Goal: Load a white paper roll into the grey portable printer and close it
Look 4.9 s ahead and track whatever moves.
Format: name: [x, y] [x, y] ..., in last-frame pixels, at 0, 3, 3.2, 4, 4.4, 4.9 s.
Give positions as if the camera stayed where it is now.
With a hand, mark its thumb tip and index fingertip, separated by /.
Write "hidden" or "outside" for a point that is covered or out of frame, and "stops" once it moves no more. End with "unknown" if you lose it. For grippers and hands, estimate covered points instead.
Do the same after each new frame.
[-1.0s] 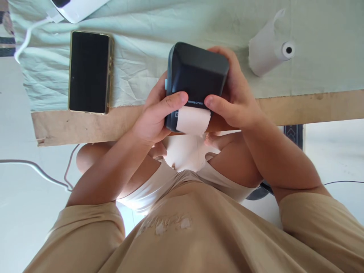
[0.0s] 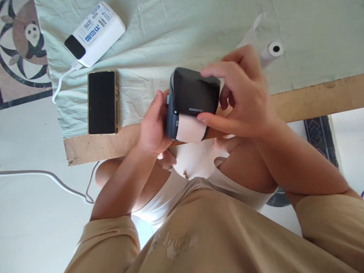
grey portable printer: [193, 105] [191, 107] [190, 106] [187, 109] [184, 108] [183, 104]
white paper roll with narrow core: [266, 53] [284, 46] [282, 53] [217, 90] [189, 97] [183, 110]
white paper roll with wide black core: [191, 128] [231, 76] stops
left hand: [166, 85]/[187, 92] [178, 98]/[182, 100] [178, 96]/[184, 97] [178, 97]/[182, 97] [174, 98]/[179, 98] [181, 108]/[179, 98]
right hand: [195, 117]/[199, 80] [273, 46]/[283, 36] [280, 41]/[280, 37] [195, 103]/[205, 67] [200, 98]/[189, 104] [182, 139]/[183, 132]

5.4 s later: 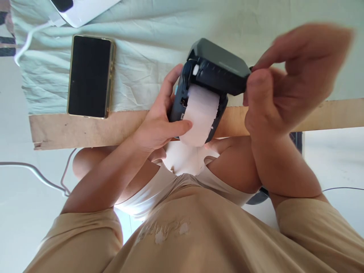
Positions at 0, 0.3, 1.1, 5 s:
white paper roll with narrow core: [201, 110] [196, 119] [191, 130] [203, 105]
left hand: [201, 121]/[188, 70] [198, 117]/[180, 65] unknown
right hand: [242, 69]/[253, 47] [212, 97]/[220, 93] [205, 117]/[206, 68] [265, 55]/[273, 73]

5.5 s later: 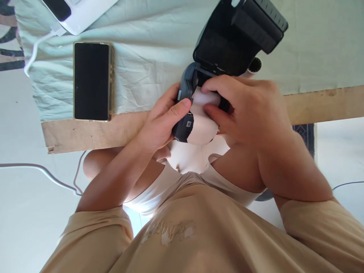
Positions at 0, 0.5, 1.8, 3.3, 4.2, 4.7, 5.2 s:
grey portable printer: [199, 102] [196, 98] [196, 96] [192, 97] [192, 96] [194, 100] [190, 98]
white paper roll with narrow core: [205, 104] hidden hidden [281, 56] stops
white paper roll with wide black core: [253, 67] [253, 67] [252, 71] [187, 108] [187, 129] [189, 128] [184, 126]
left hand: [192, 87]/[195, 92] [179, 81]/[188, 92] [178, 76]/[188, 84] [193, 105]/[185, 84] [181, 88]/[186, 92] [163, 65]/[190, 83] [163, 67]/[184, 95]

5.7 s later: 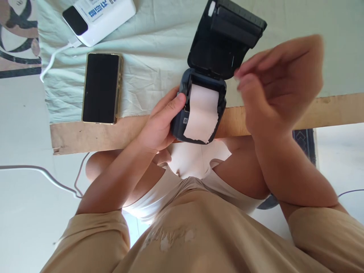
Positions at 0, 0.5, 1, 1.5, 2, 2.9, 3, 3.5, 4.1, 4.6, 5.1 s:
white paper roll with narrow core: [275, 68] [275, 68] [275, 68] [275, 68] [275, 68] [292, 59] [300, 59] [215, 85] [196, 102] [199, 110] [195, 123]
white paper roll with wide black core: [203, 108] [206, 112] [284, 62] [241, 75] [239, 78] [239, 78] [239, 78] [239, 78] [239, 78] [239, 78] hidden
left hand: [184, 86]/[194, 98] [191, 93]/[204, 94] [174, 77]/[190, 91] [177, 78]/[192, 92] [176, 81]/[194, 86] unknown
right hand: [245, 74]/[248, 79] [208, 119]/[205, 96] [268, 63]/[252, 60] [225, 90]/[237, 72] [292, 70]/[301, 34] [284, 56]/[288, 45] [278, 64]/[292, 39] [217, 96]/[216, 88] [201, 112]/[204, 123] [249, 64]/outside [214, 103]/[206, 101]

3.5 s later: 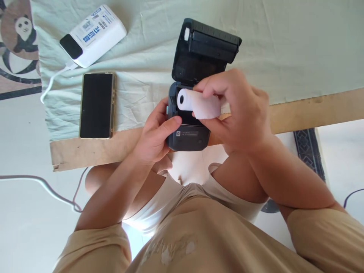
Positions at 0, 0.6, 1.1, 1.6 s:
white paper roll with narrow core: [198, 102] [181, 119] [185, 125] [183, 137]
left hand: [184, 112]/[183, 102] [171, 107]/[179, 110] [188, 129]/[181, 100] [186, 132]/[177, 101]
right hand: [205, 108]/[201, 103] [190, 126]/[193, 136] [227, 82]/[227, 29] [203, 115]/[194, 115]

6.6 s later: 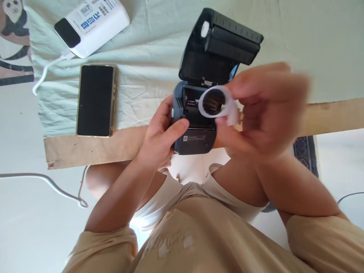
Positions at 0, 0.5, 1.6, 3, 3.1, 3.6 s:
white paper roll with wide black core: [223, 96] [199, 108] [194, 142] [200, 120] [199, 120] [203, 125]
left hand: [187, 113]/[187, 100] [184, 110]/[185, 102] [183, 120]/[180, 101] [181, 108]/[189, 100] [180, 108]/[188, 102] [191, 122]/[192, 101]

